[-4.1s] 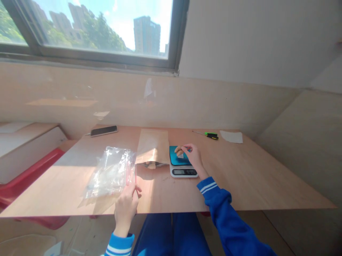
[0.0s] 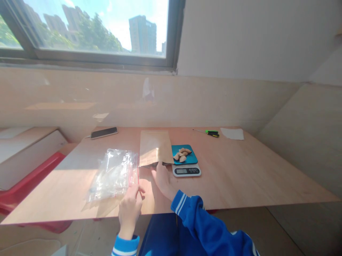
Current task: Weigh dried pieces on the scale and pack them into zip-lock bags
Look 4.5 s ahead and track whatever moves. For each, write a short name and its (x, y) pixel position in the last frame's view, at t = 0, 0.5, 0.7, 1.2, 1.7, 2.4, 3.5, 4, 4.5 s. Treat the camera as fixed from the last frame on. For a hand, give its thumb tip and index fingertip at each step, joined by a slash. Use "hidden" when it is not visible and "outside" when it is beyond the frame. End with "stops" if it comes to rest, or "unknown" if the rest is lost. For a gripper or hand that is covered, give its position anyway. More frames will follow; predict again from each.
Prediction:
left hand: (137, 193)/(143, 195) (137, 193)/(142, 194) (137, 193)/(143, 194) (137, 193)/(143, 194) (137, 193)/(143, 194) (147, 172)/(152, 160) unknown
right hand: (154, 168)/(157, 165) (153, 169)/(154, 164) (156, 168)/(155, 166) (157, 168)/(158, 168) (195, 154)/(195, 156) (219, 166)/(214, 166) (217, 167)/(212, 167) (217, 167)/(212, 167) (159, 168)/(158, 163)

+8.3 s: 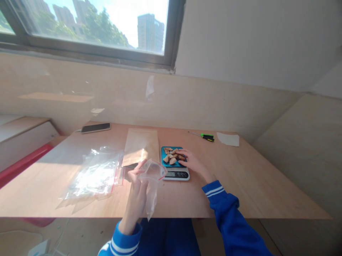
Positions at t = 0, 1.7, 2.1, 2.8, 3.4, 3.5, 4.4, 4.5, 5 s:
dried tan pieces: (174, 156) (171, 155) (172, 156) (169, 147) (152, 172) (154, 172) (168, 193) (169, 192) (169, 201)
clear zip-lock bag: (151, 183) (158, 179) (156, 179) (156, 179) (153, 178) (154, 177) (170, 202) (171, 201) (170, 209)
left hand: (144, 177)/(145, 169) (151, 178)/(149, 175) (150, 177)/(146, 175) (150, 177)/(146, 176) (147, 178)/(140, 177) (150, 179)/(142, 178) (155, 186)/(156, 184) (152, 186)/(154, 185) (152, 192)/(153, 191)
right hand: (179, 160)/(175, 153) (166, 162)/(164, 150) (169, 161)/(168, 154) (163, 154)/(167, 142) (159, 176)/(166, 155) (157, 182)/(162, 161) (182, 194)/(178, 181) (185, 194)/(180, 184) (188, 196)/(180, 191)

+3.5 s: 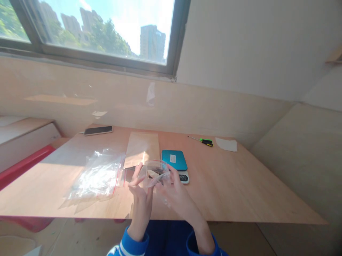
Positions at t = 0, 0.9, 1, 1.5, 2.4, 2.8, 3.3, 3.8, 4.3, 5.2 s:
dried tan pieces: (156, 174) (170, 195) (170, 194) (170, 204) (168, 213) (166, 215) (169, 210) (168, 207) (168, 204) (170, 210)
clear zip-lock bag: (157, 178) (172, 197) (172, 196) (171, 202) (171, 209) (170, 210) (172, 206) stops
left hand: (152, 180)/(144, 179) (158, 186)/(158, 185) (155, 186)/(156, 186) (155, 192)/(155, 192) (144, 187)/(144, 189) (143, 187)/(141, 190) (152, 190)/(152, 189) (150, 188)/(150, 192) (149, 188)/(150, 188) (151, 192)/(151, 191)
right hand: (159, 183)/(164, 163) (183, 194)/(179, 183) (186, 194)/(181, 185) (188, 196)/(181, 192) (202, 196)/(196, 195) (200, 197)/(196, 197) (201, 193)/(192, 196) (191, 197)/(189, 195) (191, 196)/(189, 196) (197, 194)/(192, 194)

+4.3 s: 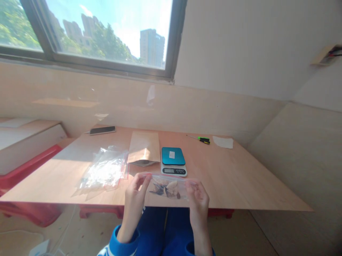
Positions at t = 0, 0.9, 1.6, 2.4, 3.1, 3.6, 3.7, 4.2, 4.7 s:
dried tan pieces: (167, 189) (168, 193) (165, 192) (163, 193) (163, 191) (162, 191) (162, 191) (164, 190) (164, 197)
left hand: (150, 175)/(151, 177) (152, 178)/(152, 179) (151, 177)/(152, 180) (150, 177)/(150, 181) (151, 178)/(151, 177) (153, 179)/(152, 180) (152, 178)/(152, 180) (158, 184)/(160, 185) (161, 187)/(162, 187)
right hand: (186, 182)/(185, 183) (191, 180)/(188, 182) (188, 180)/(183, 179) (183, 180)/(181, 180) (179, 183)/(178, 179) (179, 183)/(177, 184) (178, 183)/(178, 184) (175, 185)/(175, 176) (171, 189)/(169, 189)

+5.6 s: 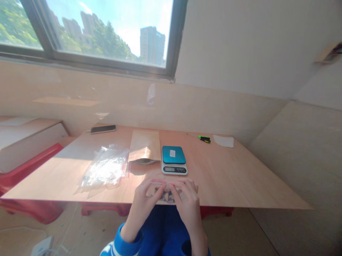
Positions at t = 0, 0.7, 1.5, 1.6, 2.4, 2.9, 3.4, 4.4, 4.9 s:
left hand: (164, 185)/(165, 186) (166, 185)/(166, 187) (162, 184)/(163, 185) (162, 184)/(163, 186) (162, 184)/(162, 186) (165, 187)/(165, 189) (165, 187)/(165, 189) (154, 182)/(156, 181) (149, 180)/(150, 184)

